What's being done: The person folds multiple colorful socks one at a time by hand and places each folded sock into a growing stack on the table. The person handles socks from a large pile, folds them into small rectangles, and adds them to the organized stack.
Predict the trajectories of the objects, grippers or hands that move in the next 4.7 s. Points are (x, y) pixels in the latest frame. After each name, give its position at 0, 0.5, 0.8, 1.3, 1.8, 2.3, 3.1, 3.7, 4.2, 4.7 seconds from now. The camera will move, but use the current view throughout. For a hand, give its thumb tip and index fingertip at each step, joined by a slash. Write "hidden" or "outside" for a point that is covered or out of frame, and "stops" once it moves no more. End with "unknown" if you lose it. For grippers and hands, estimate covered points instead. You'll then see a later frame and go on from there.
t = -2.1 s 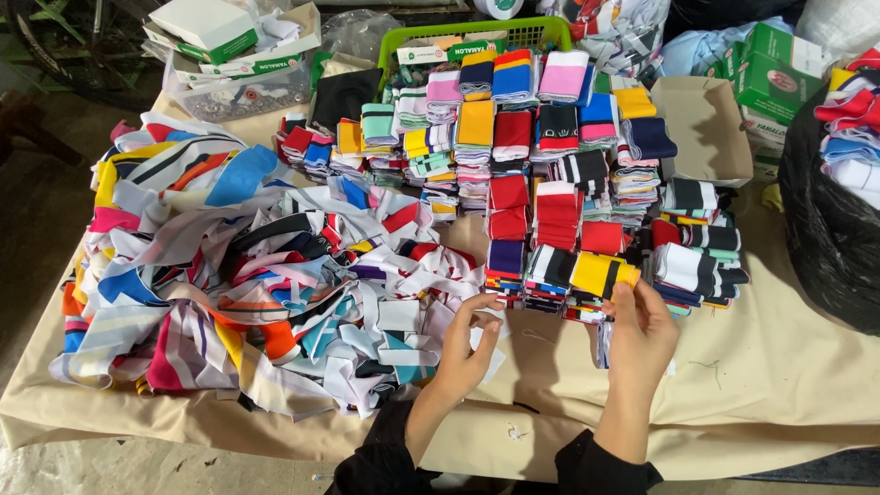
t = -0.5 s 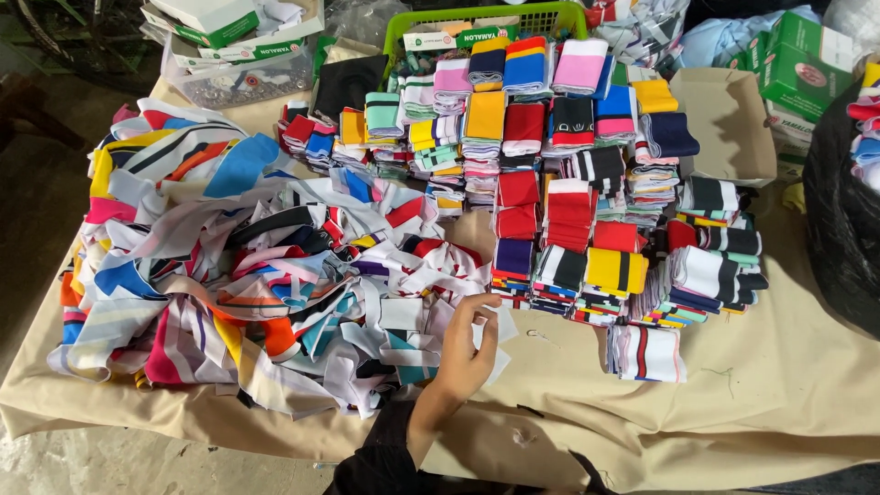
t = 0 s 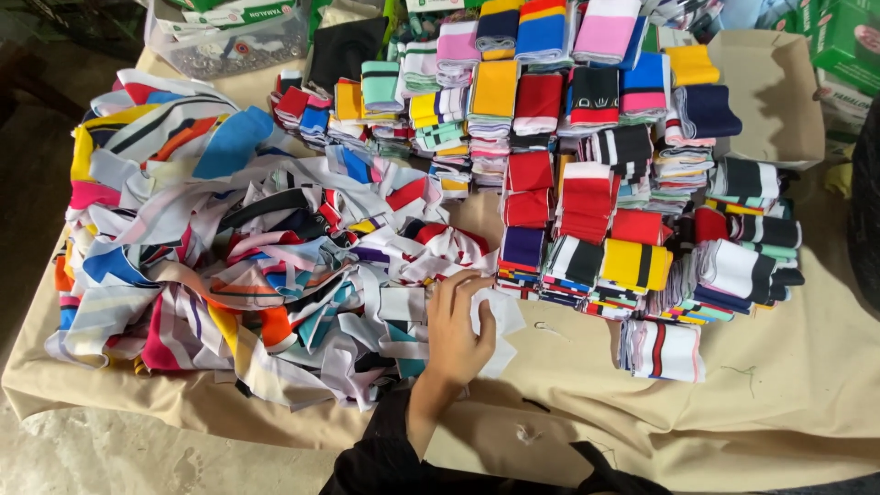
yellow and white sock with purple stripe: hidden hidden hidden hidden hidden hidden hidden (374, 241) (453, 283) (468, 292)
left hand: (482, 302)/(493, 282) (427, 291)/(416, 260) (422, 282)/(427, 263) (459, 287)/(429, 255) (448, 291)/(439, 264) (453, 283)/(452, 275) (369, 262)/(345, 244) (398, 252)/(396, 250) (469, 306)/(473, 296) (395, 264)/(352, 250)

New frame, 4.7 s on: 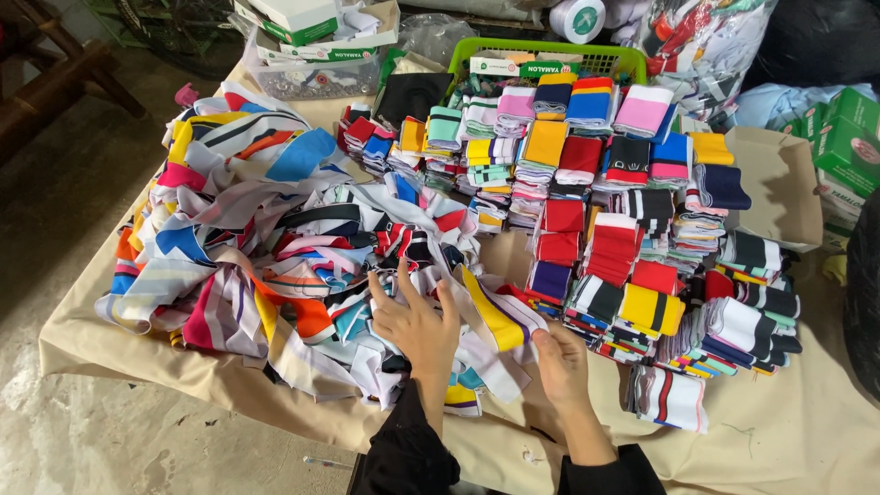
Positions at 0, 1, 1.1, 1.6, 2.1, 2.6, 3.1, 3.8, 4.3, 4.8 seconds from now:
yellow and white sock with purple stripe: (500, 319) (549, 344) (551, 346) (514, 346) (536, 356) (518, 374) (505, 370) (510, 376) (520, 373) (521, 373)
left hand: (439, 281)/(402, 262) (501, 368)/(476, 351) (511, 351)/(505, 355) (444, 274)/(418, 248) (487, 323)/(508, 364) (492, 329)/(487, 328) (513, 397)/(520, 386) (481, 328)/(469, 321) (500, 336)/(484, 324) (491, 331)/(493, 309)
right hand: (537, 332)/(529, 344) (588, 361)/(593, 364) (592, 359)/(579, 358) (526, 361)/(517, 341) (558, 374)/(549, 334) (547, 428)/(507, 404) (542, 361)/(542, 371) (530, 414)/(539, 406) (511, 358)/(523, 346) (547, 353)/(551, 353)

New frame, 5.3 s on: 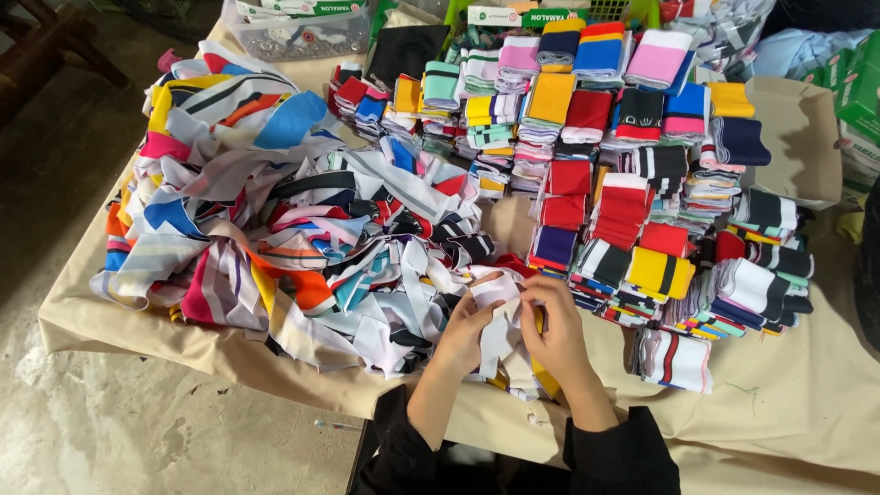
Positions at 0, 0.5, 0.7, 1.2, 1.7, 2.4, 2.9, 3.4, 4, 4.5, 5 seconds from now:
yellow and white sock with purple stripe: (512, 327) (499, 324) (493, 315) (506, 333) (510, 329) (516, 320) (533, 310) (536, 319) (534, 312) (532, 312) (525, 309)
left hand: (506, 302)/(501, 276) (479, 287)/(470, 265) (463, 282)/(458, 262) (474, 285)/(468, 260) (516, 311)/(506, 268) (511, 277)/(511, 242) (524, 298)/(506, 240) (526, 286)/(536, 275) (512, 275)/(534, 270) (529, 281)/(530, 273) (511, 274)/(524, 272)
right hand: (523, 301)/(522, 298) (504, 329)/(500, 311) (491, 333)/(506, 315) (524, 348)/(516, 340) (504, 302)/(525, 276) (515, 310)/(512, 306) (543, 297)/(536, 287) (554, 295)/(544, 294) (558, 280)/(544, 272) (566, 280)/(542, 266) (537, 289)/(524, 279)

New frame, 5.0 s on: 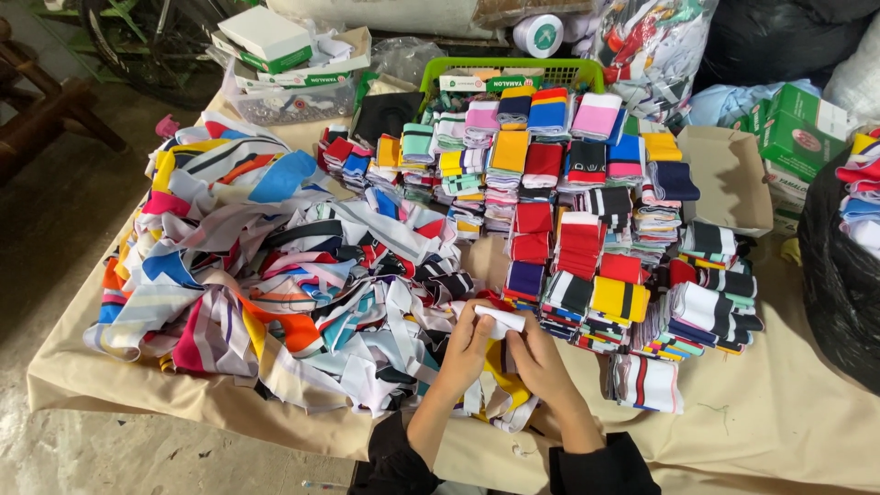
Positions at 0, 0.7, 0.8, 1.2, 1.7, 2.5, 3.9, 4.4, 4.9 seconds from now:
left hand: (485, 313)/(498, 311) (489, 321)/(494, 303) (493, 319)/(504, 304) (493, 303)/(500, 305) (495, 320)/(501, 318) (498, 326)/(496, 301) (494, 315)/(500, 312) (502, 324)/(502, 317) (511, 328)/(511, 317)
right hand: (510, 326)/(498, 317) (523, 330)/(508, 337) (529, 325)/(513, 337) (527, 323)/(511, 342) (506, 337)/(506, 304) (517, 327)/(511, 315) (509, 325)/(507, 308) (526, 326)/(520, 324) (533, 326)/(532, 334)

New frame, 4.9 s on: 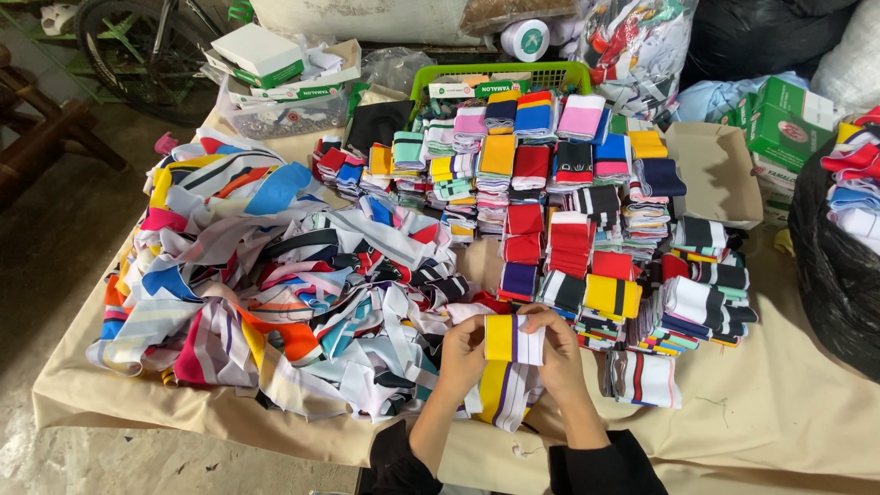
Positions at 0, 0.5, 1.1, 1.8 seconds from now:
yellow and white sock with purple stripe: (512, 346) (506, 351) (492, 343) (494, 344)
left hand: (505, 332)/(505, 320) (487, 317)/(503, 314) (494, 322)/(495, 313) (498, 323)/(503, 310)
right hand: (527, 328)/(526, 336) (524, 330)/(516, 343) (502, 343)/(514, 298) (515, 332)/(513, 294)

